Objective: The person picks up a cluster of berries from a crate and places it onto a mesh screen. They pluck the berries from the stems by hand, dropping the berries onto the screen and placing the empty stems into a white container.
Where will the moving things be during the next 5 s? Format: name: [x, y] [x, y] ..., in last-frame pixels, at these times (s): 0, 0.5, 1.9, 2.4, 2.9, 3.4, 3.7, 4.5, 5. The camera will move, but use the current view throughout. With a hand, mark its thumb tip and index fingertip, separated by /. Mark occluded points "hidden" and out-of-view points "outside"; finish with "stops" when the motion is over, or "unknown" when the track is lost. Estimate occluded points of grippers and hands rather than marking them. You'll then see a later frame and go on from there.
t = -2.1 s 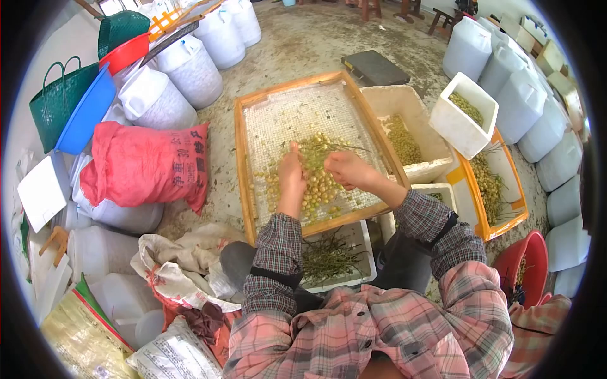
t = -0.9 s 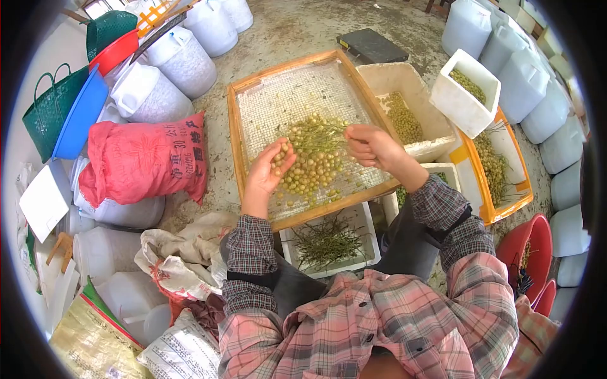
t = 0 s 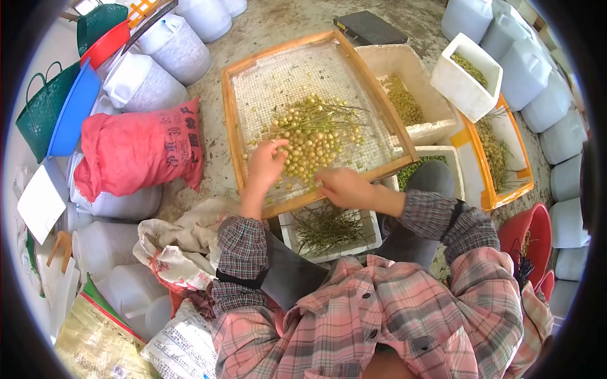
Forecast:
berry sprig with thin green stems: [314, 182] [298, 175] hidden hidden hidden hidden hidden hidden hidden
berry sprig with thin green stems: hidden hidden [304, 127] [311, 127] [315, 118] [317, 122] [320, 116] [313, 124] [318, 140]
left hand: [285, 153]/[283, 146] [288, 171]/[290, 161] [293, 108]/[301, 116] [298, 118]/[302, 127] [279, 114]/[297, 117] [301, 108]/[313, 111] [276, 119]/[283, 116] [310, 129]/[319, 140] [304, 156]/[307, 160]
right hand: [320, 194]/[320, 182] [308, 181]/[309, 180] [313, 128]/[320, 124] [325, 130]/[329, 128] [326, 114]/[334, 119] [324, 122]/[332, 127] [333, 113]/[341, 117] [317, 115]/[324, 117] [330, 144]/[338, 141]

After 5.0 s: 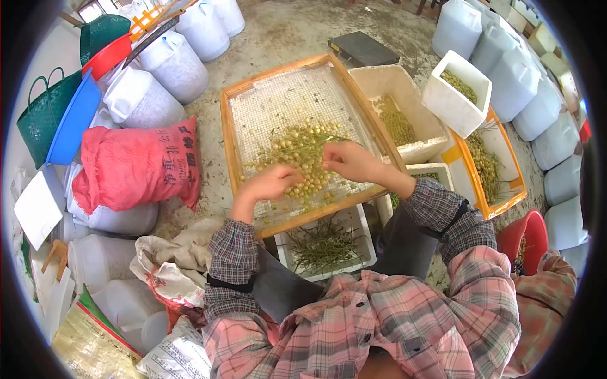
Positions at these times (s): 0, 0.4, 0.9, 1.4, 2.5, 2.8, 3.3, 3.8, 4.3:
berry sprig with thin green stems: [313, 163] [318, 233] hidden hidden hidden hidden hidden hidden hidden
branching berry cluster: hidden hidden [292, 153] [283, 168] [290, 124] [293, 127] [312, 136] [301, 141] [291, 127]
left hand: [299, 178]/[303, 182] [260, 148]/[279, 151] [274, 176]/[281, 156] [290, 178]/[297, 164] [252, 114]/[242, 107] [301, 129]/[309, 132] [284, 151]/[287, 148] [291, 160]/[292, 159] [298, 141]/[297, 140]
right hand: [324, 166]/[332, 164] [327, 229]/[327, 223] [301, 155]/[296, 149] [290, 174]/[292, 173] [293, 115]/[295, 122] [296, 121]/[295, 128] [320, 131]/[317, 140] [309, 148]/[308, 143] [301, 119]/[303, 121]

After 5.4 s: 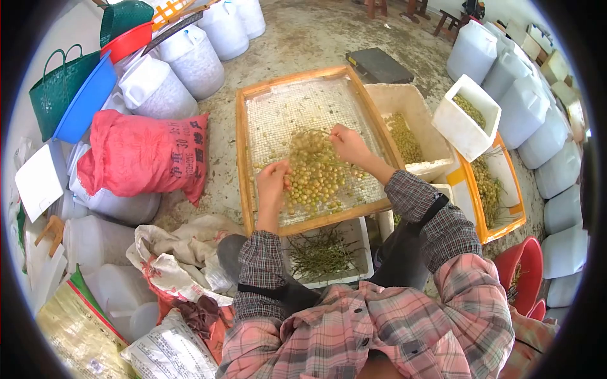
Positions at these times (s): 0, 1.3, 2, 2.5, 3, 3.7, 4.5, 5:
branching berry cluster: [313, 142] [312, 155] [310, 162] [306, 155] [331, 157] [330, 159] [305, 137] [304, 142]
left hand: [285, 162]/[287, 161] [321, 165]/[312, 144] [304, 165]/[312, 171] [322, 159]/[311, 135] [322, 168]/[315, 164] [316, 160]/[316, 158] [310, 148]/[299, 142] [315, 147]/[318, 152]
right hand: [329, 136]/[333, 136] [321, 156]/[318, 154] [321, 159]/[321, 158] [315, 148]/[314, 149] [348, 161]/[349, 161] [342, 159]/[342, 159] [318, 132]/[322, 128] [316, 138]/[319, 133]

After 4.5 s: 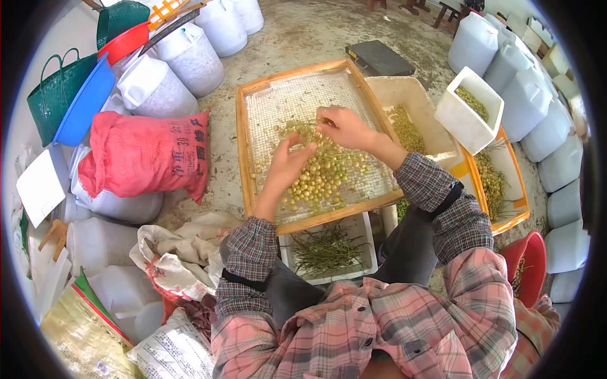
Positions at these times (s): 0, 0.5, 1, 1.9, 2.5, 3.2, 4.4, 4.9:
branching berry cluster: [305, 133] [305, 138] [320, 143] [326, 126] [330, 137] [343, 109] [330, 115] [318, 112]
left hand: [311, 144]/[300, 138] [316, 142]/[319, 148] [296, 159]/[290, 167] [281, 137]/[288, 141] [316, 131]/[324, 126] [317, 150]/[314, 148] [285, 143]/[297, 146] [325, 153]/[325, 148]
right hand: [319, 128]/[322, 123] [317, 133]/[319, 128] [331, 144]/[334, 139] [341, 121]/[345, 120] [336, 135]/[339, 133] [353, 101]/[359, 104] [341, 117]/[345, 121] [334, 111]/[339, 116]

